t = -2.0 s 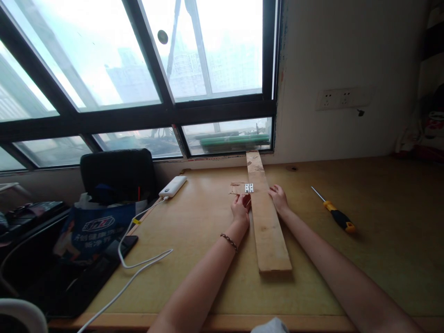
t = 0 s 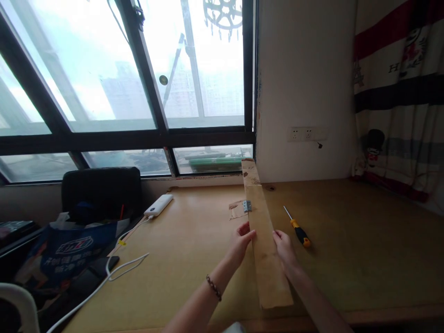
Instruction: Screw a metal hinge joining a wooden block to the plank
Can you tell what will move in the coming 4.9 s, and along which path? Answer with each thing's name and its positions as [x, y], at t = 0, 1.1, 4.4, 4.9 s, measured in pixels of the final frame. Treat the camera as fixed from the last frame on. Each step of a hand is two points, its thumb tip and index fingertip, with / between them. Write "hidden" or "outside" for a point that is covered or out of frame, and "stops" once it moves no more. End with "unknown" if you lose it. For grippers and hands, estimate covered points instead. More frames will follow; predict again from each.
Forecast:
wooden plank with hinged block: [262, 229] [313, 181] [308, 182] [308, 182]
left hand: [257, 232]/[256, 223] [313, 198]/[310, 191] [240, 220]/[244, 222] [241, 221]/[246, 219]
right hand: [271, 231]/[269, 233] [322, 193]/[320, 194] [235, 224]/[226, 220] [235, 224]/[227, 221]

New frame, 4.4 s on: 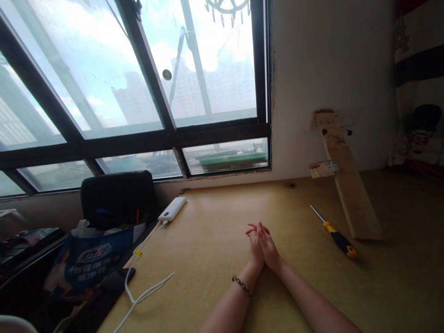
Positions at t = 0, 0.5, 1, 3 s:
left hand: [265, 225]/[270, 227] [266, 226]/[271, 223] [266, 229]/[270, 234] [254, 224]/[260, 232]
right hand: [261, 231]/[249, 226] [261, 231]/[250, 227] [263, 231]/[257, 224] [279, 311]/outside

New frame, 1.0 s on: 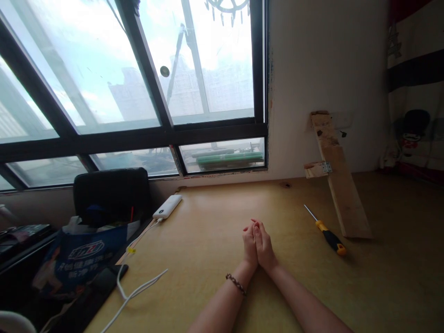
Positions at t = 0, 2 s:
left hand: [259, 227]/[264, 232] [248, 222]/[254, 230]
right hand: [257, 228]/[251, 222] [267, 303]/outside

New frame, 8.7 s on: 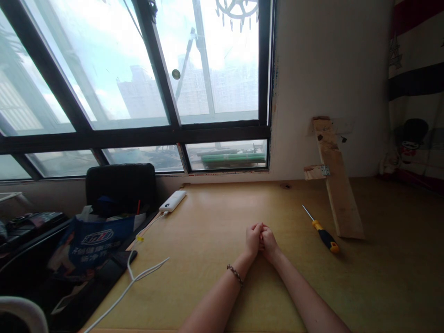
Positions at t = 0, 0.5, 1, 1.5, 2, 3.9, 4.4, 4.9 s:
wooden plank with hinged block: [337, 178] [337, 178] [337, 178] [339, 179] hidden [263, 226] stops
left hand: [264, 222]/[268, 230] [261, 221]/[266, 230] [265, 224]/[264, 232] [277, 228]/[276, 235] [341, 225]/[331, 215] [262, 252]/[262, 245] unknown

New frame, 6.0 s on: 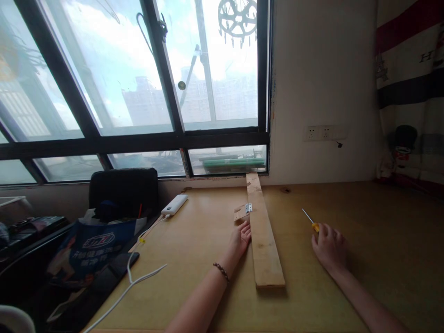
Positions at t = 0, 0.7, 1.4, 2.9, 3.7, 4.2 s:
yellow and black screwdriver: [318, 229] [290, 179] [263, 186] [254, 186] stops
left hand: [249, 223]/[249, 222] [247, 205]/[255, 208] stops
right hand: [316, 235]/[318, 226] [293, 177]/[301, 177] [263, 178]/[268, 178] [251, 184]/[257, 182] stops

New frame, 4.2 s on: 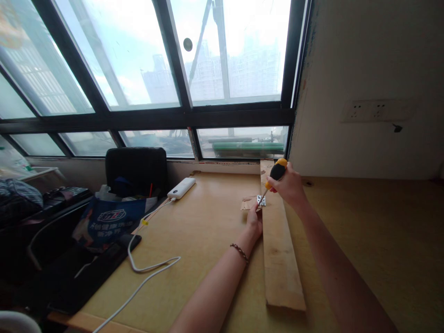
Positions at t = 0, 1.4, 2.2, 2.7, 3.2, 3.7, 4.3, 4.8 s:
left hand: [260, 202]/[268, 202] [258, 203]/[263, 206] [258, 203]/[262, 205] [258, 205]/[262, 207] stops

